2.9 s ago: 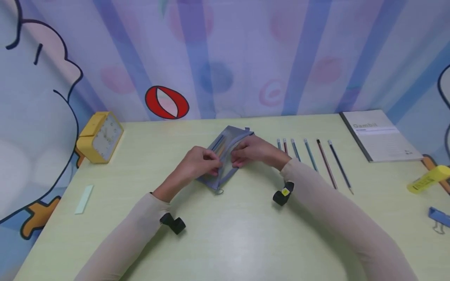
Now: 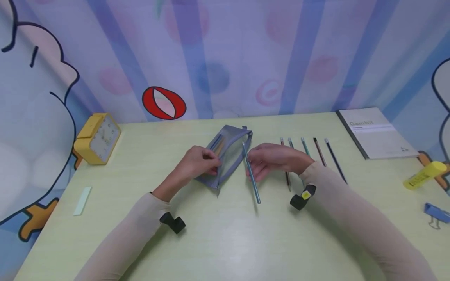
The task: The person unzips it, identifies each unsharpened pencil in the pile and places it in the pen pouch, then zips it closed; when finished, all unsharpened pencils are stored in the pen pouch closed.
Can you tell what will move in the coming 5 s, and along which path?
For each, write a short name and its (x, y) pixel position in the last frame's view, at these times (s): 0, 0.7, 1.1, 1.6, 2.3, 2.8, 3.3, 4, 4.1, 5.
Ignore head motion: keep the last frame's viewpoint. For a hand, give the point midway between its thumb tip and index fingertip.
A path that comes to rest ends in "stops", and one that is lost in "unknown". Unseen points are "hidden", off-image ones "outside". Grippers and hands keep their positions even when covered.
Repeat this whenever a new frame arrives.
light blue unsharpened pencil: (252, 173) (222, 166) hidden hidden hidden hidden hidden hidden hidden hidden
left hand: (221, 162) (220, 161) (219, 161) (220, 161) (225, 165) (215, 175) (214, 183) (210, 177) stops
right hand: (244, 161) (227, 154) (225, 151) (225, 153) (250, 173) (245, 184) (244, 183) (221, 189) (220, 189) (220, 177)

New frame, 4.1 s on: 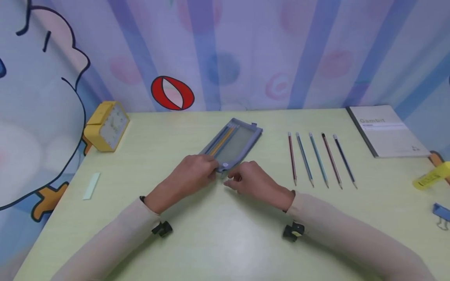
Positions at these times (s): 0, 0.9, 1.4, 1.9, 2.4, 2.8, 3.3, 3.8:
right hand: (227, 182) (227, 169) (227, 161) (230, 157) (241, 148) (250, 139) (265, 126) (270, 124)

